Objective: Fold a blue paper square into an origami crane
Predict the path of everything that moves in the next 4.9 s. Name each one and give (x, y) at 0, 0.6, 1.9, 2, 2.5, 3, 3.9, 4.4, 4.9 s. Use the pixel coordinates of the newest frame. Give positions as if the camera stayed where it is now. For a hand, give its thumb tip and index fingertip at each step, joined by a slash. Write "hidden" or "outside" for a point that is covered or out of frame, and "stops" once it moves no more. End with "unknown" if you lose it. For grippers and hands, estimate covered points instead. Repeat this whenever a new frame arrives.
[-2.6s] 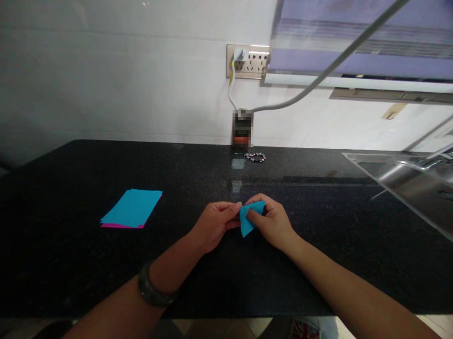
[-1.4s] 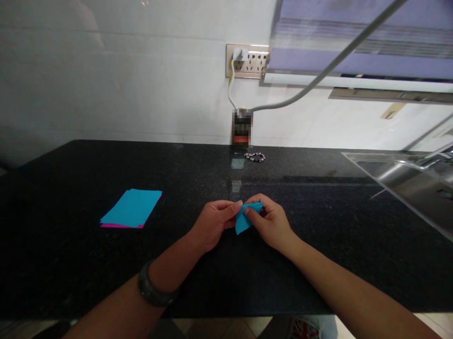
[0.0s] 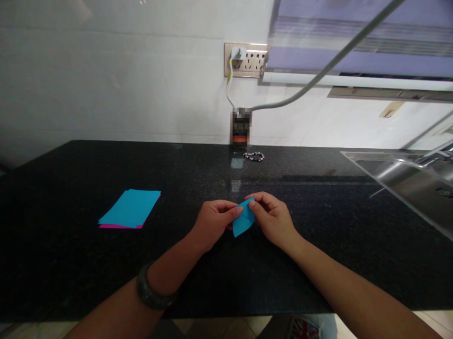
folded blue origami paper: (243, 218) (243, 222) (236, 211) (236, 211) (236, 210) (235, 217) (236, 220) stops
left hand: (245, 209)/(244, 210) (245, 214)/(245, 214) (242, 208)/(239, 199) (242, 208)/(239, 200) (238, 208)/(240, 204) (235, 203)/(237, 200) (234, 201)/(238, 203) stops
right hand: (251, 203)/(246, 201) (247, 207)/(244, 202) (243, 207)/(246, 205) (242, 207)/(246, 205) (243, 206)/(243, 208) (240, 213)/(240, 214) (240, 217)/(240, 216) (239, 220)/(240, 219) (241, 221)/(242, 220)

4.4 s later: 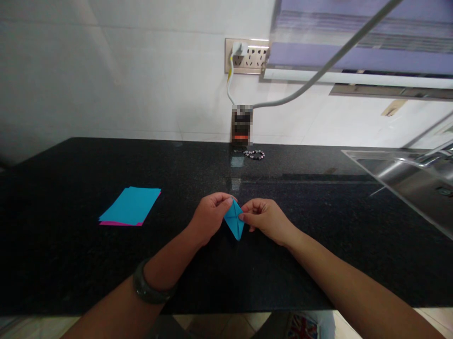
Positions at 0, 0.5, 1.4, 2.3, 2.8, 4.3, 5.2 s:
folded blue origami paper: (235, 219) (236, 219) (235, 222) (236, 223) (237, 219) (234, 202) (239, 199)
left hand: (235, 200)/(238, 203) (235, 199)/(238, 203) (242, 205)/(237, 212) (243, 209)/(239, 216) (242, 207)/(238, 212) (245, 211)/(242, 201) (241, 206)/(237, 213)
right hand: (239, 217)/(240, 217) (241, 218)/(241, 218) (239, 221)/(240, 220) (240, 220)/(242, 220) (241, 216)/(243, 217) (243, 206)/(245, 207) (245, 204)/(249, 202)

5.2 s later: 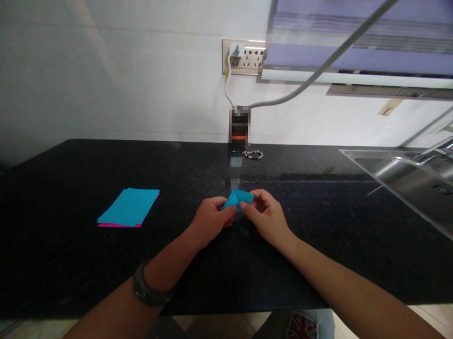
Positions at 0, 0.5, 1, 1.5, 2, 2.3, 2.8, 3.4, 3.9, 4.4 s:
folded blue origami paper: (237, 200) (237, 205) (239, 210) (235, 211) (229, 204) (236, 210) (240, 209) (238, 206) (236, 211) (238, 212)
left hand: (239, 207)/(236, 214) (233, 199)/(232, 201) (237, 208)/(240, 203) (237, 206)/(237, 199) (234, 201)/(232, 196) (238, 203)/(237, 206) (239, 206)/(240, 216) (236, 201)/(240, 208) (237, 207)/(238, 204) (240, 208)/(240, 204)
right hand: (243, 204)/(247, 202) (236, 212)/(240, 218) (243, 205)/(242, 213) (240, 209)/(239, 215) (249, 200)/(247, 211) (241, 208)/(243, 214) (245, 203)/(243, 211) (244, 204)/(244, 210) (243, 209)/(242, 214) (246, 210)/(243, 214)

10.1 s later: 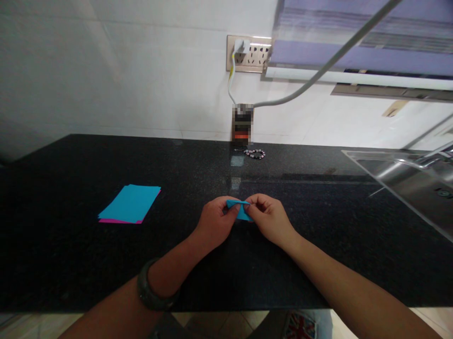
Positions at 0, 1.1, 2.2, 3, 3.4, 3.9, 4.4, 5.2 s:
folded blue origami paper: (241, 209) (237, 207) (238, 206) (244, 207) (250, 207) (249, 206) (242, 208) (241, 210)
left hand: (240, 206)/(243, 205) (241, 204)/(241, 208) (238, 198)/(241, 205) (244, 204)/(249, 203) (247, 208)/(253, 202) (248, 208)/(252, 204) (242, 200)/(245, 195) (242, 200)/(246, 199)

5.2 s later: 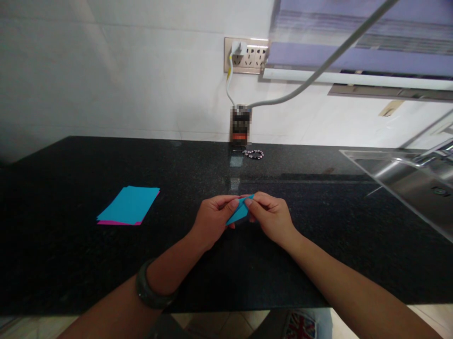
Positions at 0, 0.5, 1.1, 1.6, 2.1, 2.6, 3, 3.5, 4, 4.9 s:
folded blue origami paper: (240, 210) (240, 212) (241, 212) (241, 213) (239, 210) (238, 213) (237, 215) (239, 219) stops
left hand: (241, 200)/(244, 199) (242, 203)/(243, 202) (242, 203)/(243, 206) (241, 203)/(243, 208) (240, 201)/(242, 208) (241, 202)/(243, 207) (242, 204)/(243, 207) (246, 206)/(245, 213) stops

